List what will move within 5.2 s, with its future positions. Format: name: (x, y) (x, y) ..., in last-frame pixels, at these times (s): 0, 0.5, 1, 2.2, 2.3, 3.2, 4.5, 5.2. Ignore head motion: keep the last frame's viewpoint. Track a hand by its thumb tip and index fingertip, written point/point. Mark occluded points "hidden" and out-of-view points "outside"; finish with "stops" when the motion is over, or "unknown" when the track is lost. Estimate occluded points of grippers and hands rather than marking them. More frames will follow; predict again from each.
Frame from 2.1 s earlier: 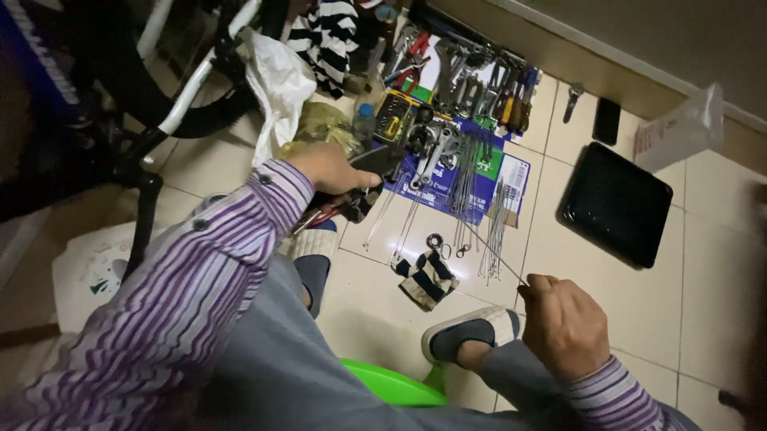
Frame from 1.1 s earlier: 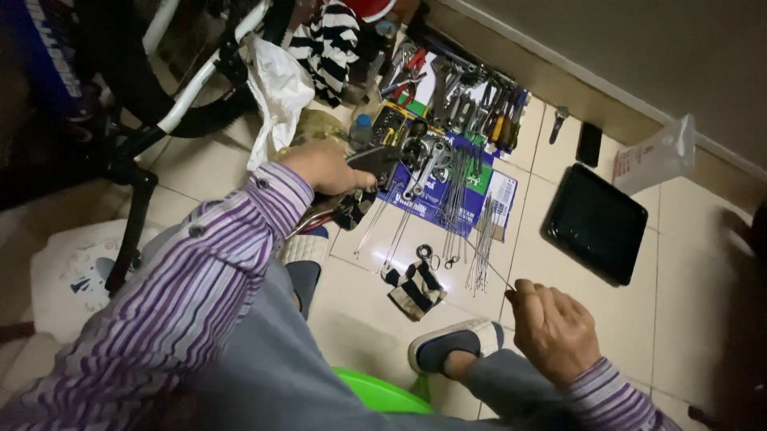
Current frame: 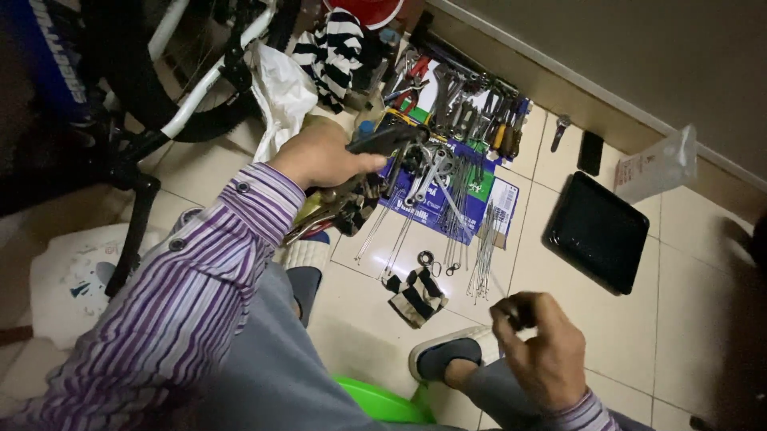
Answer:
black-handled pliers: (376, 141) (377, 104) (362, 84) (369, 95) (369, 95) (371, 106) (388, 126) (384, 118)
metal bicycle spoke: (461, 215) (476, 175) (480, 148) (474, 172) (473, 171) (472, 182) (483, 199) (480, 194)
round metal spoke wrench: (511, 315) (533, 289) (541, 294) (551, 290) (549, 291) (547, 296) (554, 304) (554, 289)
left hand: (383, 162)/(346, 166) (386, 126)/(363, 153) (373, 102)/(348, 143) (380, 121)/(345, 145) (380, 120)/(345, 146) (382, 129)/(351, 148) (397, 145)/(357, 178) (391, 140)/(369, 141)
right hand: (494, 313)/(512, 300) (556, 278)/(515, 269) (533, 303)/(534, 272) (550, 296)/(543, 265) (550, 297)/(541, 266) (528, 307)/(533, 275) (552, 299)/(548, 280) (583, 293)/(559, 264)

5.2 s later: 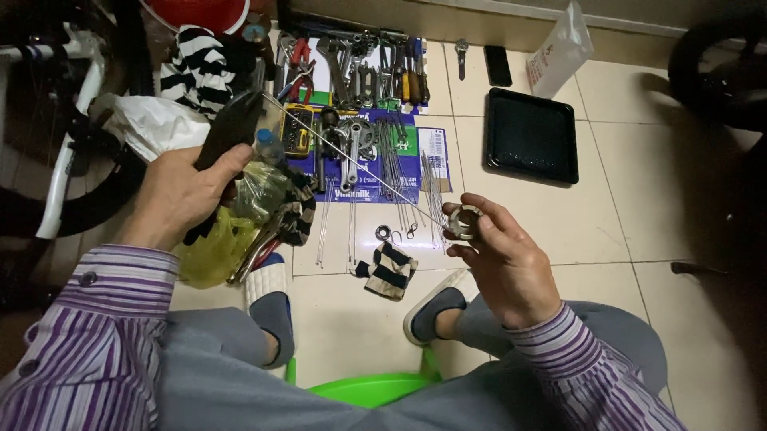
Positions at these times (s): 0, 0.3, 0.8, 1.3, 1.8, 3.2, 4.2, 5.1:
black-handled pliers: (231, 129) (228, 126) (232, 127) (233, 130) (236, 130) (231, 130) (221, 122) (231, 149)
metal bicycle spoke: (357, 164) (354, 160) (355, 162) (353, 166) (354, 164) (357, 165) (344, 158) (350, 183)
round metal spoke wrench: (463, 223) (460, 224) (448, 237) (449, 242) (454, 244) (458, 244) (445, 243) (441, 250)
left hand: (245, 149)/(234, 157) (246, 147)/(236, 162) (248, 147)/(237, 164) (248, 148)/(228, 170) (250, 149)/(237, 172) (251, 140)/(231, 187) (237, 133)/(224, 185) (247, 170)/(225, 192)
right hand: (484, 216)/(462, 197) (480, 220)/(461, 199) (464, 233)/(445, 212) (464, 234)/(442, 219) (467, 235)/(442, 225) (474, 232)/(452, 217) (456, 234)/(440, 219) (438, 238)/(435, 233)

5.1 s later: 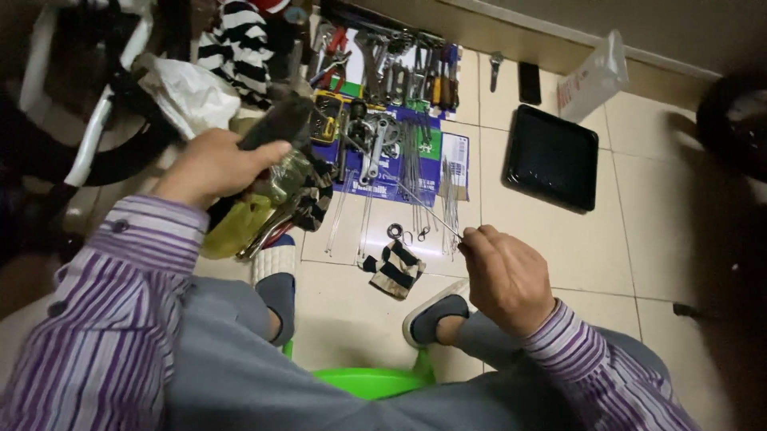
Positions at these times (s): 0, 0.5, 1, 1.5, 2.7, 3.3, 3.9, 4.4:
black-handled pliers: (273, 125) (260, 107) (274, 152) (260, 108) (243, 97) (241, 95) stops
metal bicycle spoke: (387, 176) (379, 159) (380, 213) (374, 160) (368, 155) (368, 148) (365, 157) (364, 157)
left hand: (286, 148)/(260, 166) (274, 126)/(253, 162) (289, 167)/(247, 184) (273, 129)/(253, 161) (261, 124)/(226, 161) (259, 122)/(229, 161) (255, 127)/(225, 165) (255, 126)/(219, 164)
right hand: (467, 242)/(466, 237) (482, 249)/(454, 243) (444, 282)/(452, 288) (449, 245)/(427, 252) (447, 271)/(448, 231) (466, 261)/(445, 235) stops

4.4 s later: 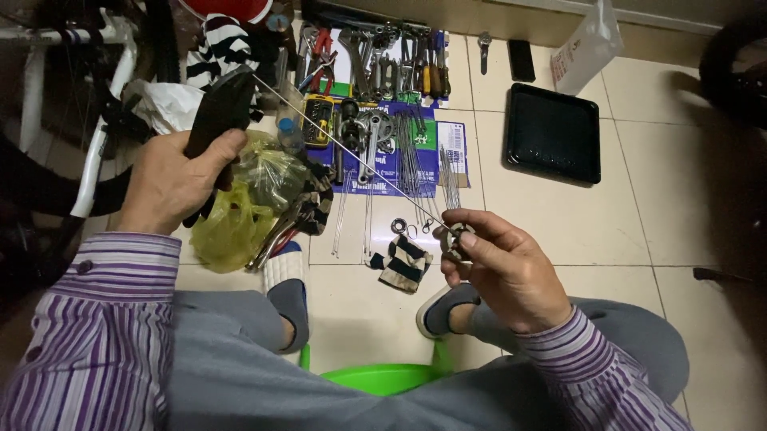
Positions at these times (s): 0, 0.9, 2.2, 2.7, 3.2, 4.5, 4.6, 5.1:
black-handled pliers: (222, 110) (217, 110) (217, 110) (212, 111) (239, 155) (243, 151) (238, 136) (231, 115)
metal bicycle spoke: (351, 153) (350, 153) (346, 153) (343, 160) (357, 200) (361, 207) (357, 181) (354, 150)
round metal spoke wrench: (457, 242) (459, 245) (456, 249) (447, 253) hidden hidden (446, 256) (460, 234)
left hand: (243, 135)/(214, 176) (241, 134)/(216, 172) (241, 123)/(230, 165) (240, 126)/(223, 168) (254, 162)/(227, 196) (258, 174)/(222, 209) (255, 162)/(224, 197) (249, 138)/(231, 170)
right hand: (465, 239)/(445, 219) (471, 236)/(445, 223) (464, 234)/(452, 220) (452, 242)/(445, 232) (436, 254)/(434, 244) (428, 265)/(426, 251) (426, 263)/(434, 241) (446, 226)/(427, 221)

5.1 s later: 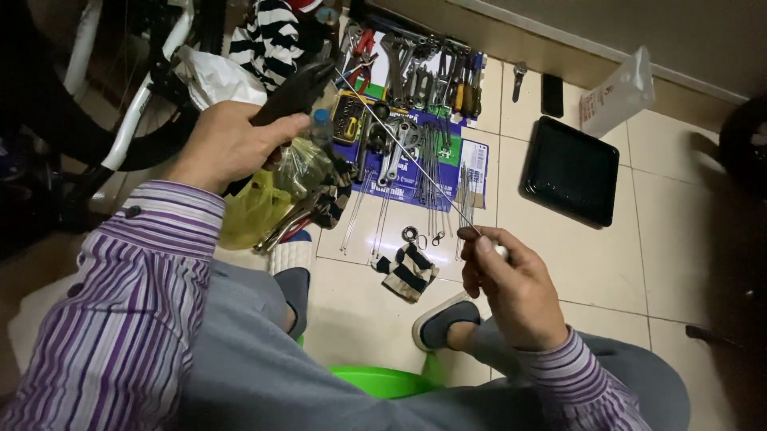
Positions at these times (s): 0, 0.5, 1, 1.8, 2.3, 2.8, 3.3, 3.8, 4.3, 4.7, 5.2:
black-handled pliers: (292, 96) (285, 81) (300, 111) (293, 98) (295, 96) (296, 89) (303, 93) (309, 91) stops
metal bicycle spoke: (405, 151) (406, 147) (406, 178) (397, 162) (404, 157) (407, 153) (416, 156) (429, 152) (430, 148) (424, 148) (420, 149)
round metal spoke wrench: (495, 250) (491, 258) (478, 260) (475, 273) (483, 262) (486, 265) (493, 265) (510, 263) (515, 253) (504, 262) (498, 263)
left hand: (305, 122)/(279, 149) (304, 104)/(275, 144) (311, 142)/(276, 172) (308, 120)/(270, 159) (308, 119)/(278, 154) (315, 115)/(298, 115) (323, 119)/(301, 130) (327, 120)/(311, 127) (327, 118)/(286, 152) (319, 109)/(288, 145) (322, 112)/(287, 145)
right hand: (483, 240)/(463, 232) (504, 260)/(466, 229) (463, 271)/(475, 243) (488, 257)/(455, 255) (461, 271)/(464, 245) (466, 270)/(470, 256) (466, 266)/(486, 253) (482, 257)/(508, 248) (487, 245)/(513, 235) (504, 255)/(498, 235) (516, 244)/(479, 243)

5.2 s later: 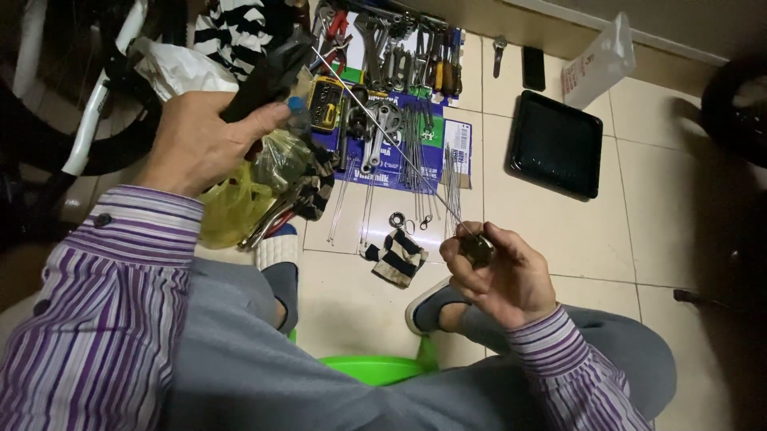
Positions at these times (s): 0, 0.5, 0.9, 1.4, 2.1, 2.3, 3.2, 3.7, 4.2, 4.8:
black-handled pliers: (265, 81) (266, 82) (280, 98) (281, 102) (279, 99) (277, 99) (266, 83) (272, 127) (257, 83) (241, 76)
metal bicycle spoke: (387, 136) (394, 137) (388, 156) (388, 163) (390, 158) (391, 157) (388, 146) (383, 181) (390, 151) (359, 137)
round metal spoke wrench: (476, 249) (468, 254) (464, 251) (463, 259) (466, 261) (471, 260) (474, 252) (473, 238) (471, 224) (448, 257)
left hand: (281, 103)/(247, 141) (281, 107)/(254, 146) (294, 123)/(240, 151) (297, 128)/(244, 131) (291, 126)/(259, 156) (290, 125)/(260, 155) (280, 114)/(250, 144) (282, 151)/(243, 174) (270, 113)/(246, 139) (261, 104)/(228, 142)
right hand: (493, 229)/(455, 230) (491, 217)/(446, 241) (482, 222)/(450, 244) (476, 228)/(443, 251) (467, 239)/(451, 247) (471, 242)/(452, 248) (482, 248)/(462, 235) (468, 249)/(453, 226) (473, 228)/(474, 202) (453, 248)/(436, 239)

